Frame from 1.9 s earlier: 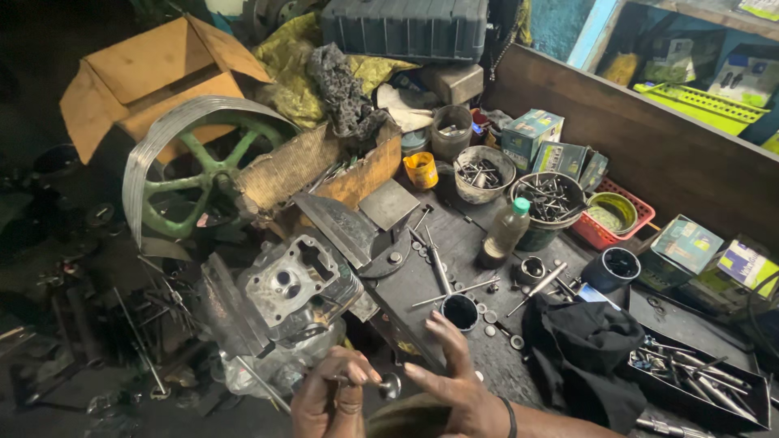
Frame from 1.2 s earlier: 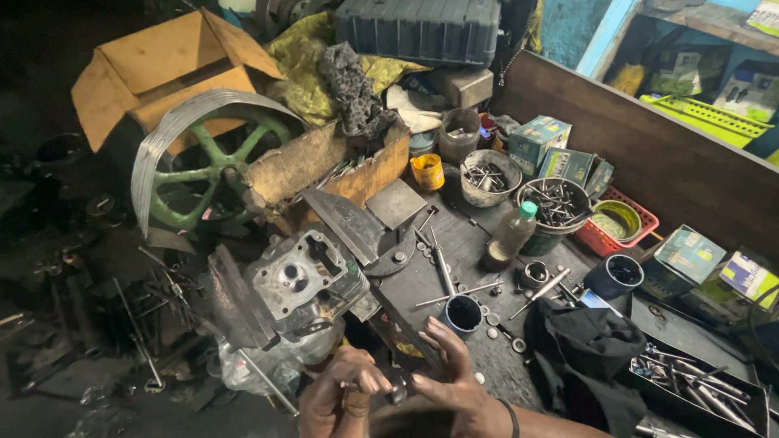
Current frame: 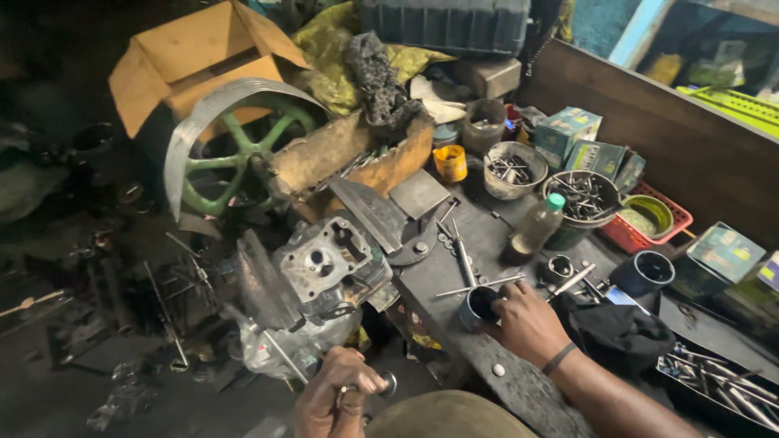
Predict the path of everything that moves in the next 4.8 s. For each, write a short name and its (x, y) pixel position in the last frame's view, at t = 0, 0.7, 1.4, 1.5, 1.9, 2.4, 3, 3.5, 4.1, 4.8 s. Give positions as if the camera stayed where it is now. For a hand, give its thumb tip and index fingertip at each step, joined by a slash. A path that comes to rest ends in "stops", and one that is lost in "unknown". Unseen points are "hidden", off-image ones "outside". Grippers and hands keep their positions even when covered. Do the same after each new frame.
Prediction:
steel engine valve: (383, 384) (371, 390) (373, 400) (376, 400) (384, 407) (339, 417) (347, 412) (350, 412) (349, 407) (354, 404)
left hand: (360, 385)/(366, 385) (345, 391)/(351, 385) (340, 409)/(345, 395) (347, 401)/(351, 390) (359, 416)/(364, 408) (299, 411)/(305, 411) (310, 410)/(320, 414) (324, 408)/(332, 405) (314, 405)/(326, 400) (341, 405)/(319, 389)
right hand: (486, 326)/(503, 309) (428, 417)/(452, 335) outside/(396, 384) (399, 426)/(384, 403) (406, 427)/(394, 392) (482, 350)/(473, 308) (481, 338)/(491, 313) (490, 331)/(498, 312) (625, 337)/(537, 315) (502, 336)/(493, 301)

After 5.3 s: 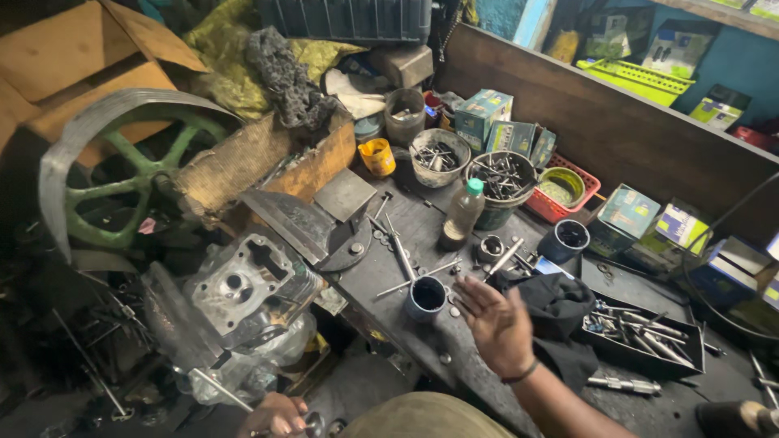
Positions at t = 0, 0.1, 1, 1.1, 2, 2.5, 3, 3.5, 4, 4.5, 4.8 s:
steel engine valve: (312, 426) (311, 424) (325, 415) (325, 415) (324, 369) (284, 362) (250, 280) (252, 279) (249, 284) (255, 289) (252, 293)
left hand: (269, 431)/(293, 418) (270, 426)/(289, 414) (294, 412)/(301, 404) (295, 423)/(300, 406) (343, 401)/(347, 408) (300, 420)/(308, 417) (291, 357)/(241, 332) (288, 354)/(238, 327) (286, 352)/(237, 324) stops
right hand: (506, 290)/(465, 278) (532, 285)/(470, 282) (515, 312)/(526, 308) (515, 310)/(534, 309) (381, 370)/(371, 339) (309, 361)/(313, 313) (280, 289)/(275, 264) (279, 291)/(270, 271) (278, 292)/(269, 273) (272, 287)/(265, 270) (270, 293)/(261, 271)

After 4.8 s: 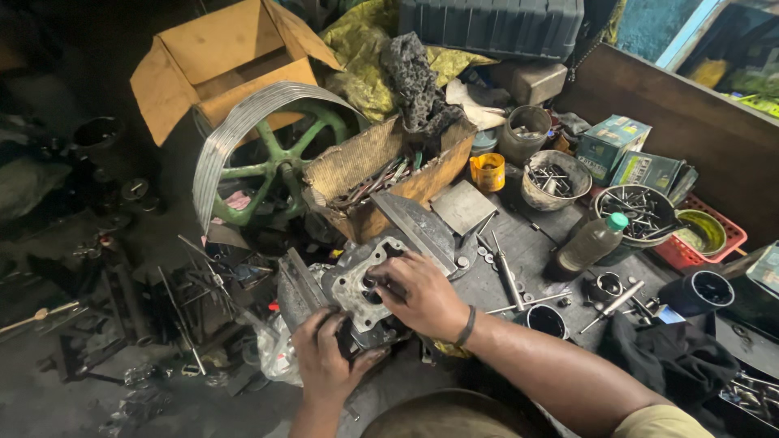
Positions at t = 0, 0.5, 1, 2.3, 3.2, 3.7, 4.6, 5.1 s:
small dark blue paste tin: (540, 322) (540, 322) (540, 322) (539, 258) stops
short thin dark tube: hidden hidden hidden hidden hidden (531, 285) (397, 399) (403, 410)
left hand: (381, 350)/(340, 315) (380, 350)/(340, 312) (378, 349)/(338, 314) (382, 346)/(355, 292) (369, 340)/(340, 279) (364, 337)/(340, 279) (410, 413)/(420, 390) (393, 435)/(364, 428)
right hand: (378, 293)/(373, 271) (381, 338)/(365, 272) (395, 338)/(391, 286) (522, 284)/(559, 250) (475, 238)/(479, 237) (507, 303)/(511, 301) (421, 403)/(406, 389) (428, 402)/(429, 393)

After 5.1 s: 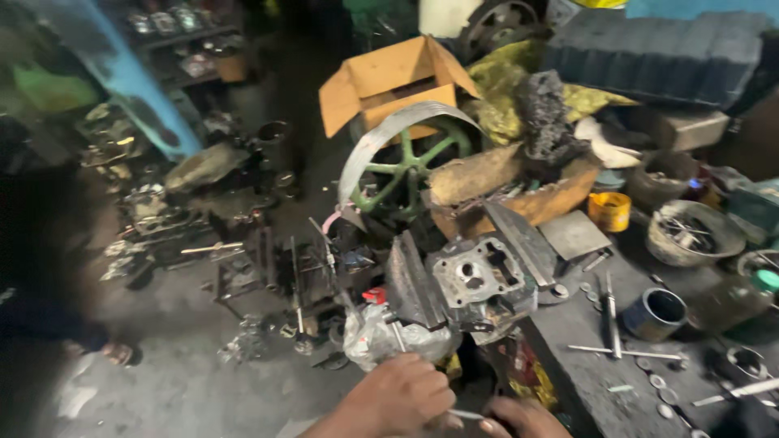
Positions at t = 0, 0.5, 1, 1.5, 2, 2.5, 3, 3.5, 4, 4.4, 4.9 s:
steel engine valve: (475, 282) (475, 282) (475, 282) (466, 285) (458, 287) (452, 289) (453, 292) (452, 293) (450, 295) (468, 285) (468, 285)
short thin dark tube: (464, 415) (520, 388) (552, 386) (472, 343) (474, 343) (471, 351) (463, 354) (467, 355) stops
left hand: (452, 423)/(427, 406) (421, 401)/(411, 387) (488, 412)/(493, 387) (444, 284)/(442, 234) (441, 299)/(459, 233) (442, 300)/(470, 241) (441, 303)/(459, 239) (445, 305)/(458, 239) (444, 302)/(460, 243) (400, 271)/(390, 241) (449, 371)/(449, 351)
right hand: (490, 425)/(492, 418) (553, 403)/(553, 389) (556, 408)/(551, 387) (473, 353)/(466, 341) (463, 333)/(458, 321) (462, 337)/(452, 325) (456, 332)/(455, 318) (454, 336)/(449, 321) (464, 344)/(455, 334) (550, 362)/(561, 352) (696, 312)/(769, 316)

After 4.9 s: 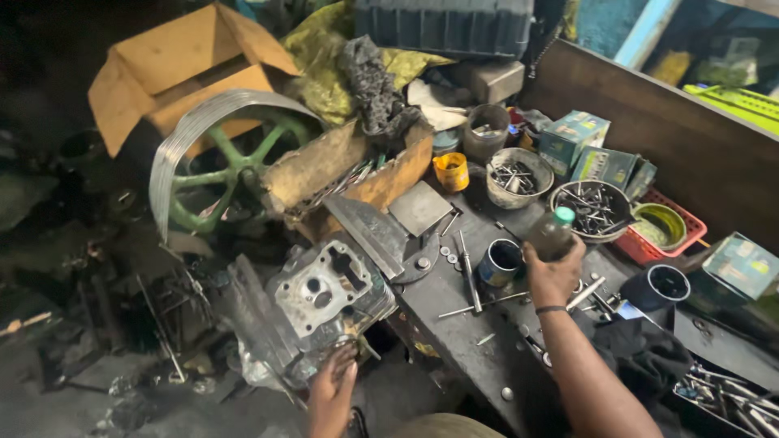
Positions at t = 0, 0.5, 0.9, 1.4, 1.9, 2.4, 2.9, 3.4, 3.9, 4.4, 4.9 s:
short thin dark tube: (366, 348) (383, 344) (384, 343) (391, 342) (392, 343) (377, 343) (377, 343) (370, 340) (362, 341) (365, 338) (367, 336)
plastic bottle with green cap: (551, 240) (440, 263) (386, 267) (380, 266) (407, 246) (517, 180) (498, 204) stops
left hand: (353, 365)/(349, 345) (379, 341)/(382, 332) (381, 341)/(381, 334) (387, 335)/(385, 327) (392, 345)/(385, 336) (359, 372)/(363, 360) (359, 356)/(365, 349) (359, 344)/(378, 332) (351, 302)/(371, 294) (357, 294)/(381, 288) (361, 301)/(384, 294)
right hand: (536, 244)/(583, 232) (469, 278)/(458, 229) (420, 275)/(391, 245) (408, 266)/(378, 243) (439, 262)/(422, 214) (506, 187)/(537, 155) (489, 250)/(505, 234) (382, 342)/(378, 320) (384, 318)/(384, 298) (361, 315)/(377, 289) (357, 306)/(362, 289)

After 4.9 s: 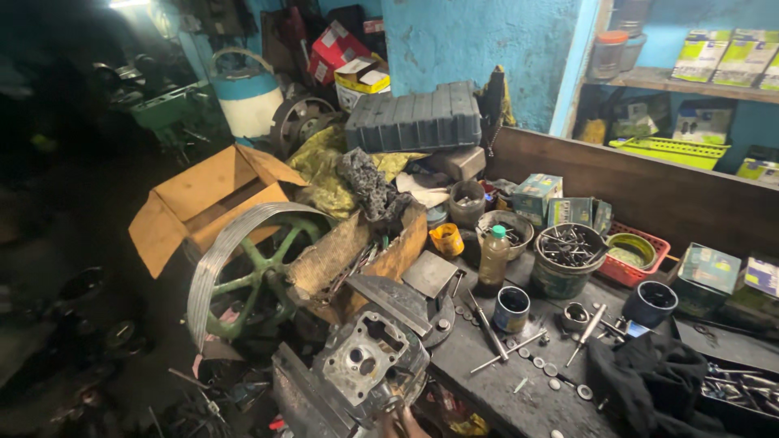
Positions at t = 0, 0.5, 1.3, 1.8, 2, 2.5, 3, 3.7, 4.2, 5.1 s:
steel engine valve: (366, 366) (368, 368) (364, 375) (363, 379) (363, 377) (362, 380) (362, 382) (364, 381) (366, 379) (371, 383)
short thin dark tube: (402, 417) (404, 414) (401, 426) (393, 431) (405, 430) (396, 436) (391, 435) (396, 434) (408, 435) outside
left hand: (389, 380)/(409, 370) (393, 395)/(414, 385) (384, 431)/(408, 420) outside/(402, 429) outside/(406, 428) outside outside outside outside outside
right hand: (388, 382)/(388, 366) (414, 369)/(390, 373) (415, 383)/(394, 387) (405, 409)/(390, 404) (407, 391)/(394, 389) (407, 404)/(394, 399) (399, 421)/(389, 407) (409, 420)/(398, 414) (412, 402)/(397, 414) (414, 410)/(400, 411)

